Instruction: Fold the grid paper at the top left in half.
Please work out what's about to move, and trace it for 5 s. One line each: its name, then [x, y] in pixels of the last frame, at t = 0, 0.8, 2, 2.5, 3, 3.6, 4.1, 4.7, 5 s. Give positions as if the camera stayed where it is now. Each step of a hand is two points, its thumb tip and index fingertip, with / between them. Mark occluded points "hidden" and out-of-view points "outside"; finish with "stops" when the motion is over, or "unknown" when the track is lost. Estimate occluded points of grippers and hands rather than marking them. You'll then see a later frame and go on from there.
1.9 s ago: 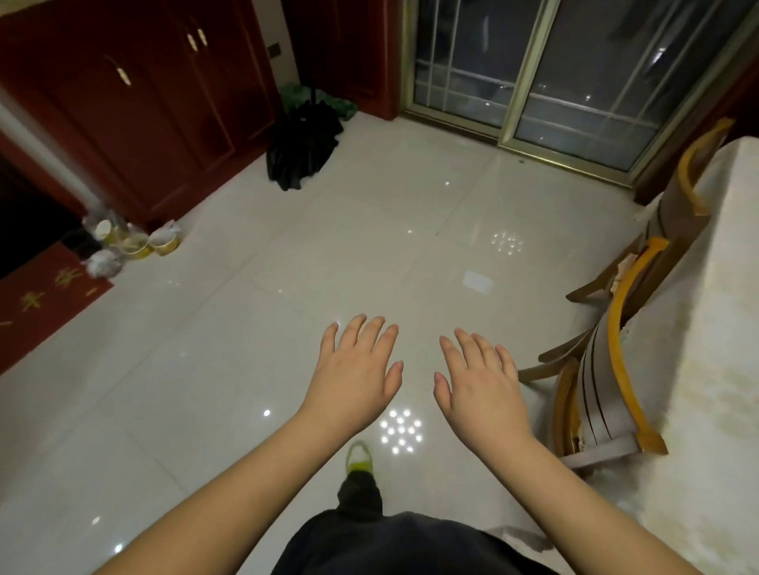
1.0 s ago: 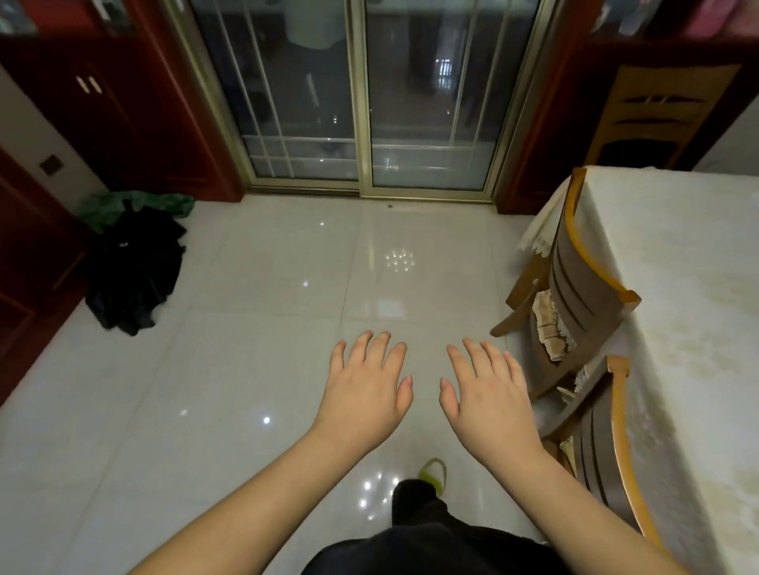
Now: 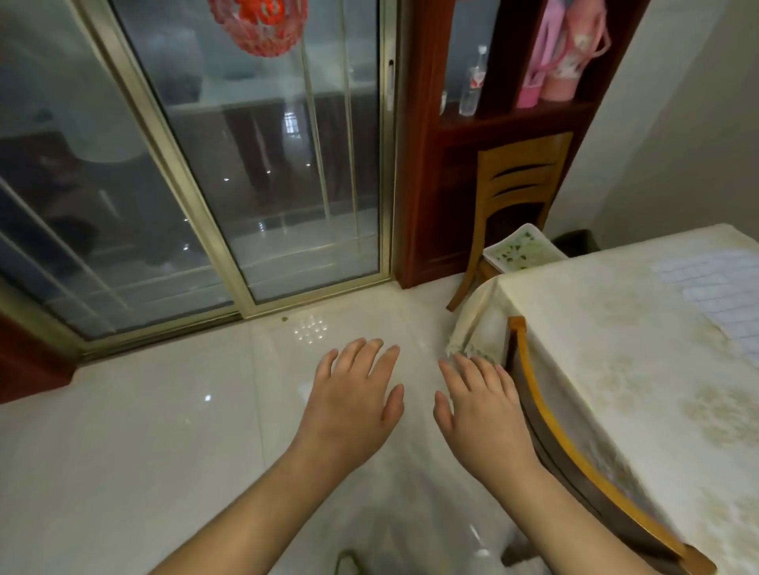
white grid-patterned paper: [723, 296] [723, 296] [723, 296] [723, 296] outside [688, 277] [633, 282] [634, 296] [632, 297]
left hand: [401, 383]/[395, 347] [481, 225]/[482, 219] [634, 166]/[659, 164] [687, 211]/[707, 210] [669, 246]/[688, 246] [610, 246]/[627, 257] [564, 263]/[586, 274] [544, 267]/[562, 282] [537, 259]/[558, 274]
right hand: [444, 393]/[448, 371] [503, 238]/[513, 240] [647, 202]/[674, 217] [682, 249]/[708, 253] [672, 290]/[690, 292] [602, 300]/[610, 309] [561, 317]/[581, 330] [524, 282]/[546, 298] [525, 294]/[536, 295]

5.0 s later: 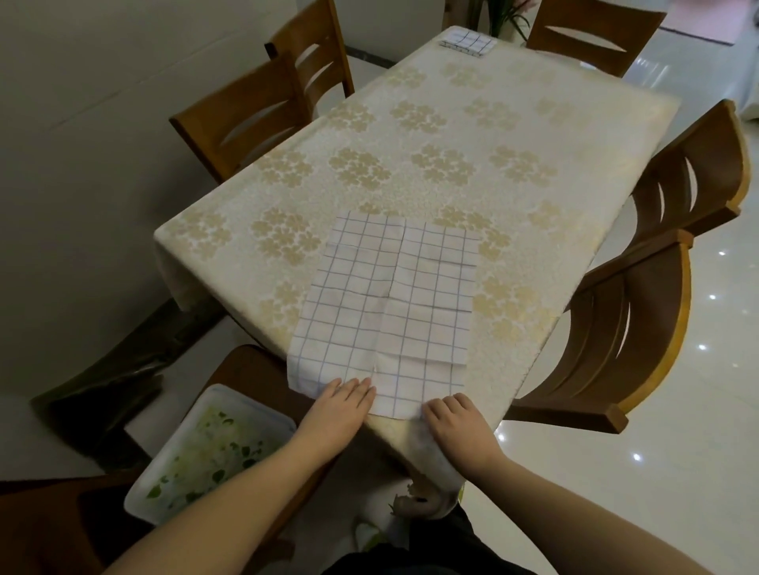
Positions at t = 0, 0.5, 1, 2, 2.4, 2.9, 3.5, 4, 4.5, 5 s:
white grid-patterned paper: [390, 307] [394, 310] [395, 316] [397, 337] [397, 335] [400, 331] [401, 325] [399, 323] stops
left hand: [342, 445]/[363, 403] [349, 404]/[359, 385] [307, 380]/[318, 383] [326, 283]/[321, 290] [334, 278]/[322, 286] [330, 290]/[319, 284] [334, 282]/[326, 287] [332, 279]/[323, 283] [322, 335]/[313, 328] [299, 341]/[297, 332]
right hand: [437, 436]/[433, 420] [450, 408]/[443, 403] [472, 402]/[468, 398] [473, 292]/[470, 284] [463, 289]/[460, 283] [465, 283]/[466, 279] [468, 287]/[477, 268] [406, 304]/[404, 283] stops

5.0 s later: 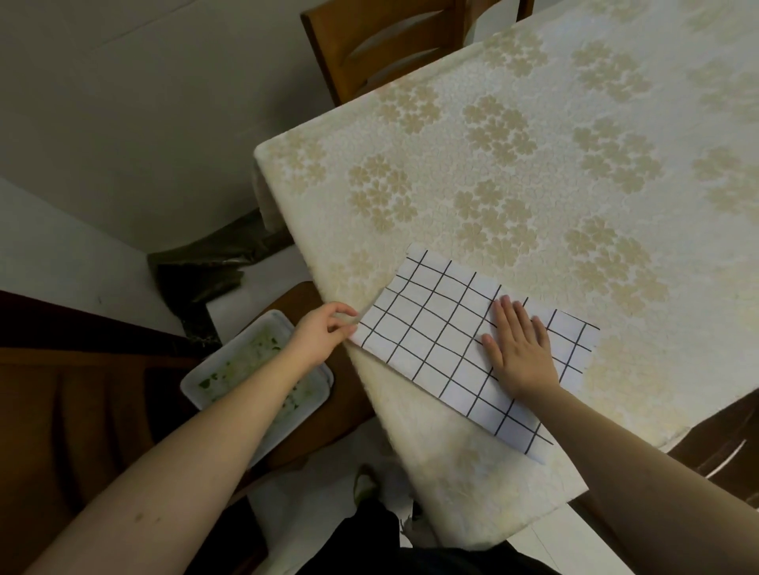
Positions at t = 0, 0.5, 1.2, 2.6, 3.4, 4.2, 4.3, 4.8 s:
white grid-patterned paper: [474, 344] [476, 345] [475, 336] [471, 339] [465, 347] [519, 337] [525, 337] [548, 348]
left hand: [353, 326]/[355, 315] [365, 339]/[354, 334] [431, 339]/[431, 305] [365, 324]/[349, 318] [437, 393]/[433, 370] [431, 340]/[425, 332] [446, 342]/[438, 332] [483, 349]/[480, 351]
right hand: [488, 334]/[499, 301] [486, 334]/[496, 301] [443, 351]/[451, 321] [503, 382]/[511, 349] [496, 278]/[507, 281] [578, 288]/[581, 293] [590, 296]/[592, 295] [619, 330]/[617, 317]

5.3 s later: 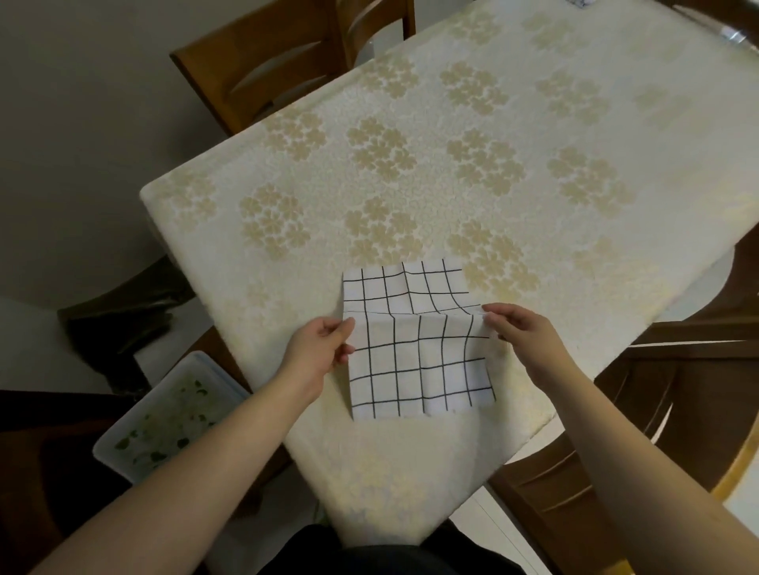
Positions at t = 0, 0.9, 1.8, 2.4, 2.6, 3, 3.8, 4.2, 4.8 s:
white grid-patterned paper: [417, 336] [378, 320] [380, 369] [382, 370] [383, 369] [379, 372] [363, 350] [389, 340] [396, 344]
left hand: [351, 322]/[347, 325] [296, 337]/[302, 328] [314, 387]/[309, 382] [309, 389]/[307, 377] [314, 377]/[312, 376] [314, 393]/[311, 380] [300, 337]/[299, 335] [338, 345]/[321, 328] [347, 330]/[339, 310]
right hand: [486, 318]/[483, 308] [464, 366]/[462, 359] [348, 374]/[375, 332] [427, 352]/[445, 318] [428, 349]/[442, 318] [391, 317]/[394, 310] [392, 316]/[394, 310] [424, 330]/[424, 320] [437, 329]/[447, 305]

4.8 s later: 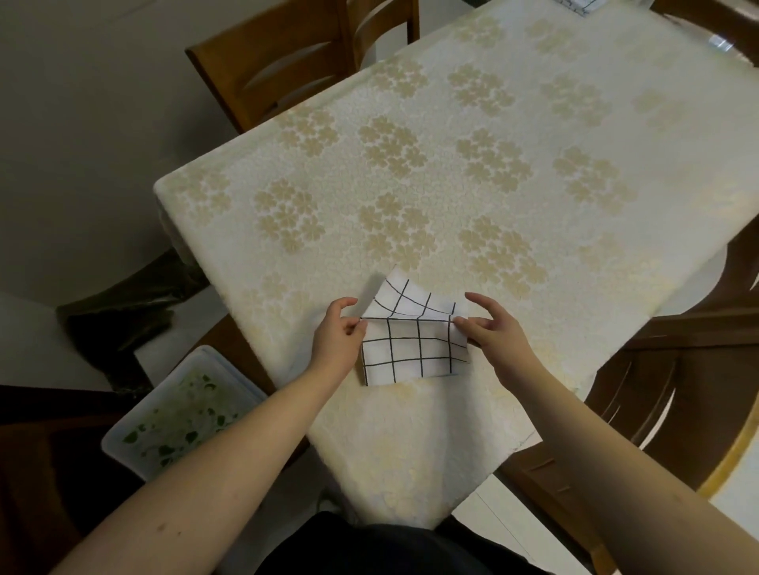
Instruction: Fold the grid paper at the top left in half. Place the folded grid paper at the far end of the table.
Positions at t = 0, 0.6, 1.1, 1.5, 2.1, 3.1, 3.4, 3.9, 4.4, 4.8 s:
white grid-patterned paper: [414, 332] [413, 339] [413, 282] [415, 341] [414, 343] [410, 341] [408, 344] [406, 418] outside outside
left hand: [366, 319]/[357, 300] [367, 325]/[373, 311] [353, 294]/[360, 284] [361, 359]/[367, 352] [365, 353]/[362, 351] [368, 330]/[365, 328] [357, 339]/[358, 333] [338, 406]/[344, 400] outside/[317, 567] outside
right hand: [455, 316]/[463, 294] [460, 332]/[458, 322] [470, 301]/[465, 293] [468, 381]/[457, 357] [388, 348]/[394, 320] [460, 338]/[483, 305] [438, 340]/[437, 335] [450, 413]/[445, 413] outside outside

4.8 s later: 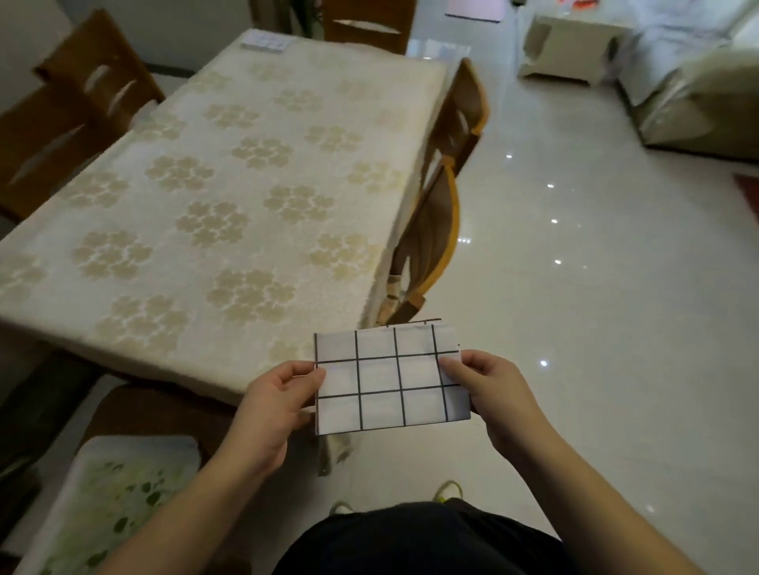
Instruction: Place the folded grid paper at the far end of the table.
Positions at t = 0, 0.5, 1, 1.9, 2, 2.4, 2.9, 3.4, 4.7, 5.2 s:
white grid-patterned paper: [390, 377] [573, 351] [616, 288] [600, 150] [609, 138] [620, 105] [586, 57] [577, 34] outside outside
left hand: [320, 372]/[327, 368] [508, 325]/[512, 327] [560, 263]/[558, 260] [558, 140]/[548, 138] [567, 129]/[560, 127] [581, 100]/[580, 97] [552, 53]/[547, 53] [549, 31]/[545, 30] outside outside
right hand: [443, 359]/[436, 370] [635, 350]/[625, 345] [670, 294]/[662, 288] [640, 144]/[633, 141] [647, 131]/[641, 129] [652, 97]/[646, 97] [613, 51]/[613, 46] [600, 29]/[597, 26] outside outside

